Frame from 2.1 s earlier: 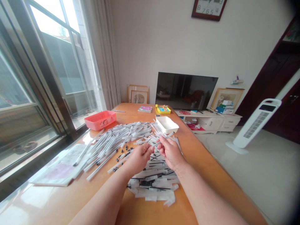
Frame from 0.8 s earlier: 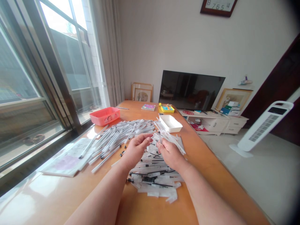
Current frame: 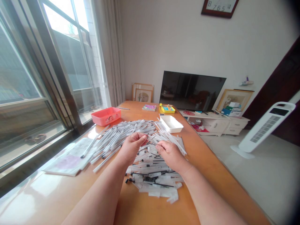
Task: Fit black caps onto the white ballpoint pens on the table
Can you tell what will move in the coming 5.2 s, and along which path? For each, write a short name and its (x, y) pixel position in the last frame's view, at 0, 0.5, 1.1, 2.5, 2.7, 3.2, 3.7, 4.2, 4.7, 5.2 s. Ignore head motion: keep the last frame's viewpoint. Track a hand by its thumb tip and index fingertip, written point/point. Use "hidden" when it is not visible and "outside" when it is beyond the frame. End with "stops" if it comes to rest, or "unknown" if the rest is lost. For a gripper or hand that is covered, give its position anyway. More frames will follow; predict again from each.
white ballpoint pen: (155, 143) (156, 145) (156, 145) (158, 145) (159, 146) (166, 135) (181, 134) (169, 140) (167, 140) (171, 136)
left hand: (148, 137)/(146, 140) (147, 136)/(143, 147) (147, 136)/(146, 145) (149, 141)/(147, 144) (152, 144)/(151, 146) (148, 146)/(147, 147) (151, 153)/(151, 154) (147, 157)/(150, 158) (143, 147)/(144, 146) (125, 137)/(127, 134)
right hand: (158, 147)/(159, 152) (158, 148)/(158, 148) (159, 147)/(159, 147) (160, 149)/(159, 148) (159, 149)/(160, 147) (170, 135)/(171, 137) (187, 129)/(188, 133) (167, 142)/(167, 143) (166, 141)/(167, 142) (173, 138)/(172, 141)

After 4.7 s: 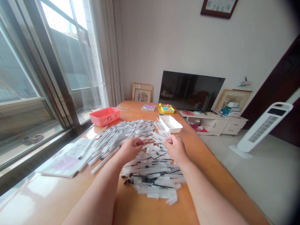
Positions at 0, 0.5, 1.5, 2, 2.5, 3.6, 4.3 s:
white ballpoint pen: hidden hidden hidden hidden (150, 133) (166, 139) (165, 140)
left hand: (142, 147)/(143, 147) (124, 138)/(125, 135) (130, 141)/(131, 140) (129, 143)/(130, 143) (148, 138)/(148, 139) (161, 144)/(160, 154) (161, 144)/(159, 156)
right hand: (165, 142)/(166, 142) (173, 138)/(171, 141) (185, 140)/(187, 137) (180, 138)/(180, 137) (168, 136)/(166, 136) (169, 134)/(163, 140) (168, 134)/(162, 140)

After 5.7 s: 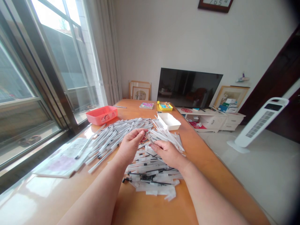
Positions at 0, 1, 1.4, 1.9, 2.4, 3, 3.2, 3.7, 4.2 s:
white ballpoint pen: (152, 141) (152, 142) (152, 142) (153, 142) (153, 142) (153, 142) (152, 142) (159, 140) (175, 129)
left hand: (145, 132)/(148, 131) (142, 132)/(136, 144) (143, 133)/(139, 143) (144, 134)/(141, 142) (143, 134)/(141, 141) (143, 134)/(141, 143) (141, 133)/(139, 145) (148, 141)/(147, 143) unknown
right hand: (153, 146)/(152, 152) (155, 145)/(155, 146) (156, 144)/(155, 145) (157, 144)/(156, 145) (157, 144)/(156, 144) (157, 144)/(156, 144) (157, 145)/(157, 145) (159, 143)/(159, 140) (174, 129)/(178, 133)

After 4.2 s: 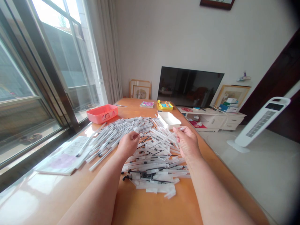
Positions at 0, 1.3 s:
white ballpoint pen: (175, 128) (159, 138)
right hand: (175, 128)/(178, 131) (163, 144)/(162, 145)

